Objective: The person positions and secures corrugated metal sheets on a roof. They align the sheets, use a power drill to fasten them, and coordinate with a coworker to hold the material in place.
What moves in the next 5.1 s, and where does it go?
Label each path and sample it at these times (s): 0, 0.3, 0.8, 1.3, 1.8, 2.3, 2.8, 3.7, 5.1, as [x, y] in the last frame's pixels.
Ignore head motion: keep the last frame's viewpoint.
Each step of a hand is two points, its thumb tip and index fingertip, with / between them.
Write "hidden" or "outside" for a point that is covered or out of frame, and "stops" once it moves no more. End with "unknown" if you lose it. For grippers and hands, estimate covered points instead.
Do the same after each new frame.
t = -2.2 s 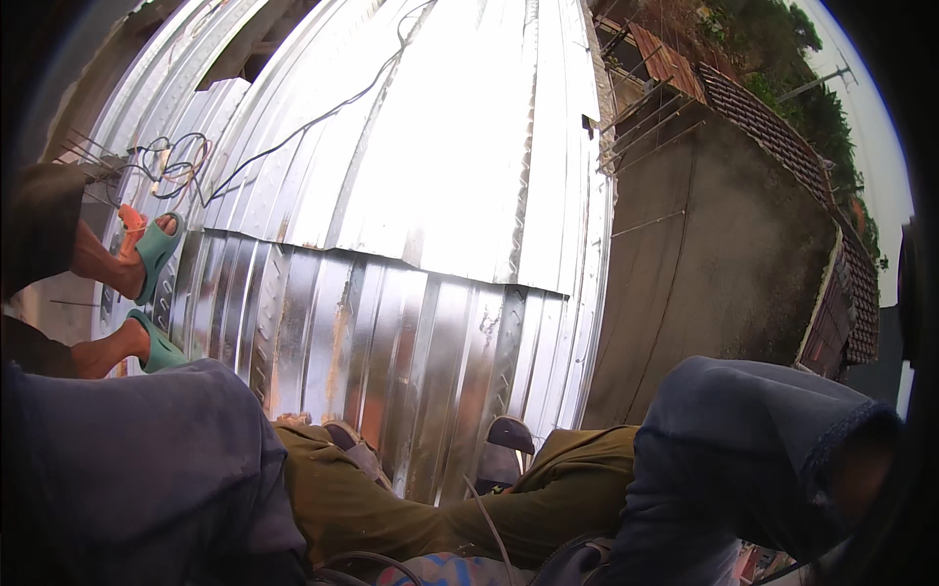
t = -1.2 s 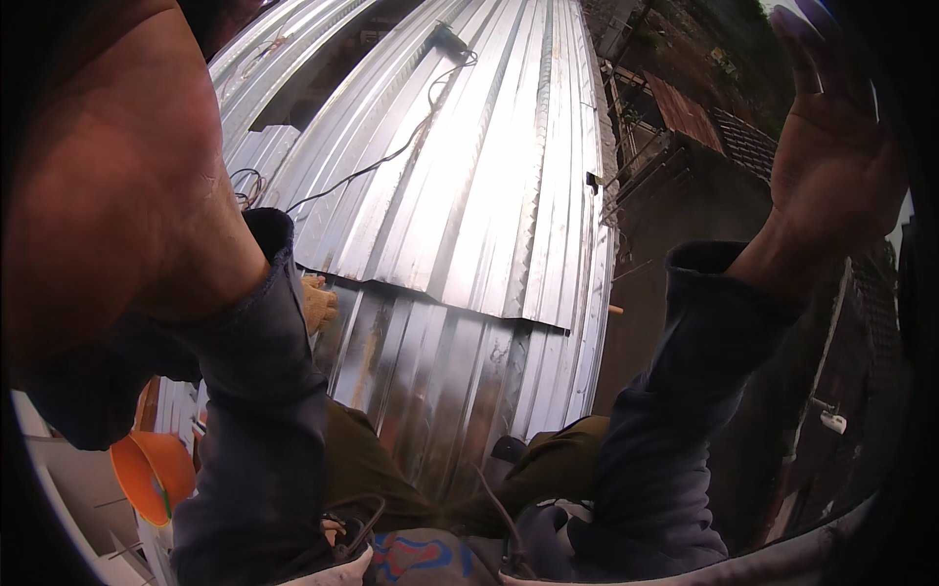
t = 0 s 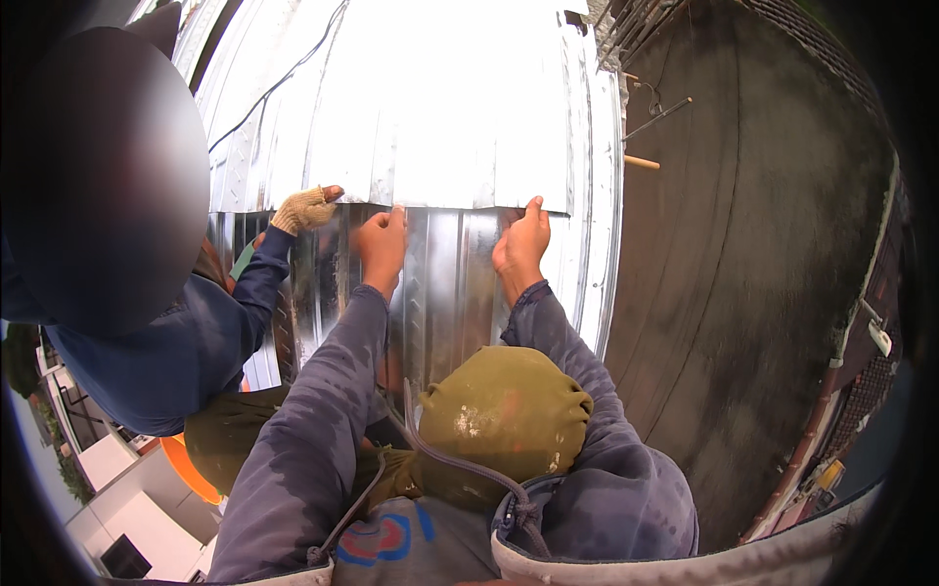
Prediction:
corrugated metal sheet: [418, 66] [412, 73] [438, 36] [441, 22] [438, 25] [430, 34] [419, 3] [403, 12] [392, 13]
left hand: [399, 207]/[398, 223] [371, 208]/[371, 218] [351, 183]/[363, 182] [345, 180]/[353, 179] [334, 171]/[354, 178] [352, 162]/[369, 181] [350, 172]/[361, 172] [355, 182]/[373, 193] [355, 180]/[373, 183]
right hand: [538, 198]/[522, 197] [540, 200]/[529, 203] [566, 196]/[550, 194] [574, 190]/[560, 187] [593, 186]/[579, 180] [581, 195]/[570, 187] [575, 191]/[568, 187] [570, 194]/[559, 191] [569, 194]/[553, 193]

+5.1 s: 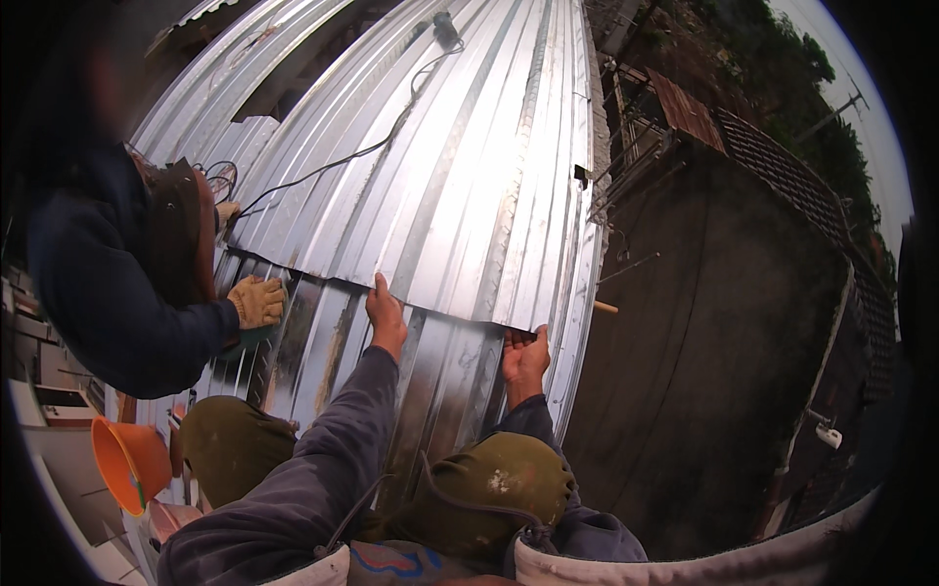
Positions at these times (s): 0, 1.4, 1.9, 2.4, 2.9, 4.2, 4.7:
corrugated metal sheet: [455, 146] [453, 152] [446, 151] [461, 128] stops
left hand: [376, 273]/[389, 280] [384, 279]/[387, 280] [387, 279]/[390, 280] [393, 344]/[400, 353] [200, 490]/[200, 474] [141, 438]/[162, 438] [128, 314]/[149, 329]
right hand: [545, 326]/[533, 323] [535, 325]/[524, 326] [526, 340]/[500, 354] [517, 348]/[522, 369] [641, 532]/[646, 529] unknown

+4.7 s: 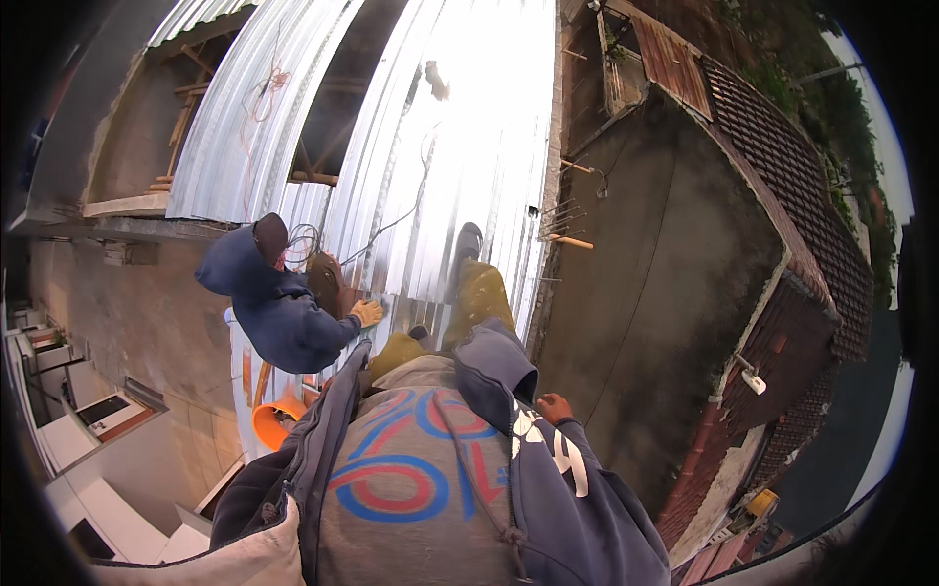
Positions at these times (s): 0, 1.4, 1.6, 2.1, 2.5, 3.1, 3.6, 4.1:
left hand: [373, 355]/[371, 355] [395, 342]/[395, 345] [400, 411]/[402, 414] [385, 370]/[384, 371] [387, 236]/[383, 238] [349, 187]/[344, 195] [426, 115]/[420, 124] [394, 155]/[388, 161]
right hand: [539, 400]/[544, 396] [522, 226]/[524, 223] [480, 237]/[480, 231] [540, 229]/[544, 228] [577, 193]/[581, 195] [574, 133]/[576, 135] [575, 193]/[578, 196] [628, 88]/[630, 89]

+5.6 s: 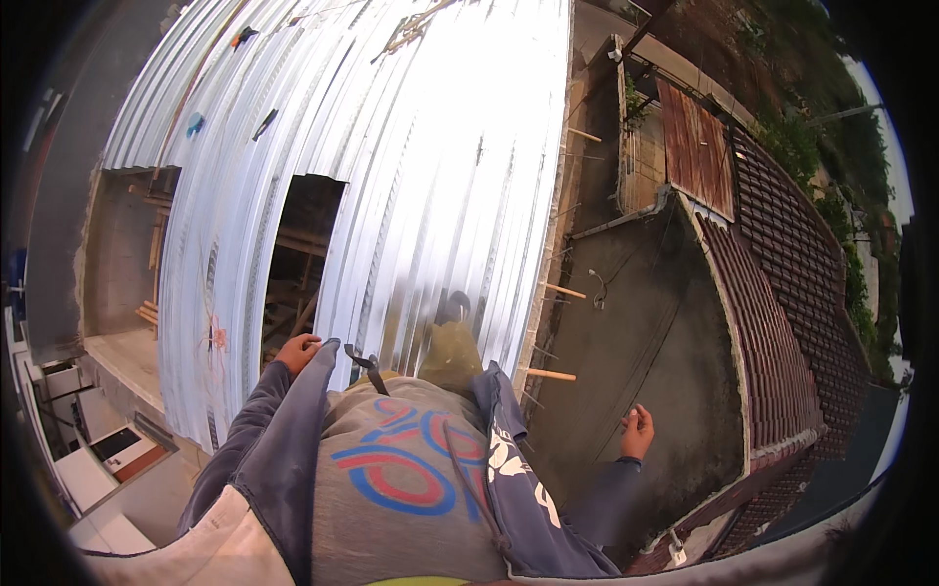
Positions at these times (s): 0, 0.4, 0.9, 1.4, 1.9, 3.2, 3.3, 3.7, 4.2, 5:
metal pincers: [266, 123] [266, 123] [266, 123] [266, 123] [266, 123] [317, 52] [335, 45] [388, 48] [397, 55] [399, 58]
left hand: [314, 344]/[315, 338] [295, 267]/[294, 270] [333, 176]/[331, 183] [331, 34]/[328, 39] [292, 73]/[287, 80] [315, 53]/[314, 45] [330, 45]/[330, 37] [366, 36]/[369, 37] [384, 33]/[387, 36] [385, 38]/[389, 40]
right hand: [634, 408]/[636, 402] [632, 236]/[633, 233] [521, 79]/[523, 79] [502, 78]/[505, 83] [438, 22]/[441, 26] [326, 56]/[322, 63] [341, 43]/[336, 48] [375, 45]/[377, 46] [390, 52]/[390, 53] [390, 55]/[393, 55]

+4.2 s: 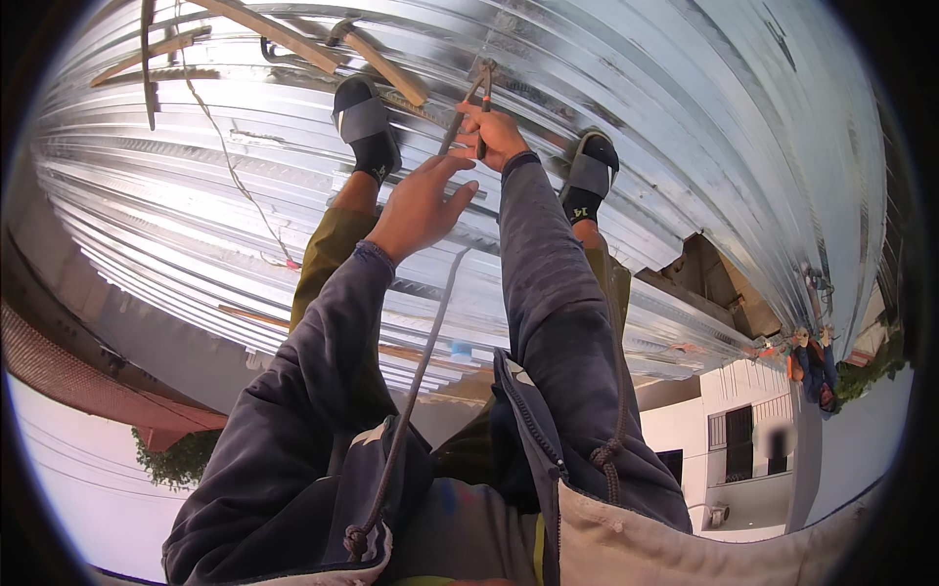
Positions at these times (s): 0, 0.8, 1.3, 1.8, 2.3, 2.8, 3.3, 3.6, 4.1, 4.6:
metal pincers: [475, 103] [469, 89] [475, 81] [472, 93] [480, 93] [466, 99] [472, 92] [472, 85] [467, 92] [471, 96]
left hand: [471, 189]/[468, 168] [439, 154]/[433, 136] [463, 157]/[465, 130] [462, 134]/[479, 135] [482, 148]/[494, 142] [452, 129]/[456, 144] [461, 135]/[439, 106] [479, 150]/[440, 114] [446, 121]/[482, 124] [451, 147]/[454, 133]
right hand: [468, 125]/[456, 115] [456, 114]/[452, 102] [449, 99]/[470, 102] [460, 89]/[469, 100] [459, 89]/[491, 111] [475, 97]/[471, 107] [480, 87]/[471, 95] [477, 87]/[471, 91] [452, 82]/[460, 99] [458, 77]/[454, 95]

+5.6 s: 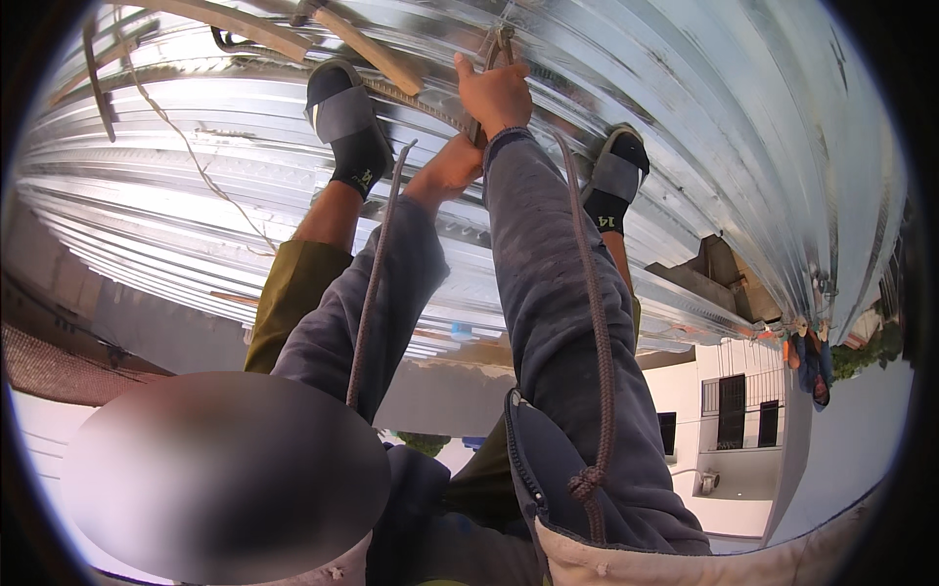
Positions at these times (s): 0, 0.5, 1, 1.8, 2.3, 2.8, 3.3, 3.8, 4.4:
metal pincers: [493, 76] [474, 80] [478, 78] [479, 68] [480, 73] [483, 70] [482, 79] [481, 76] [490, 89]
left hand: [498, 150]/[503, 137] [461, 131]/[485, 137] [428, 97]/[414, 110] [481, 149]/[437, 96] [495, 146]/[431, 92] [492, 138]/[440, 92] [439, 110]/[515, 124] [472, 132]/[497, 128] [478, 155]/[488, 131]
right hand: [460, 59]/[509, 76] [447, 62]/[452, 79] [485, 48]/[457, 54] [476, 43]/[461, 51] [475, 55]/[465, 47] [483, 45]/[462, 48] [482, 37]/[454, 50] [461, 51]/[492, 58] [468, 78]/[490, 90]

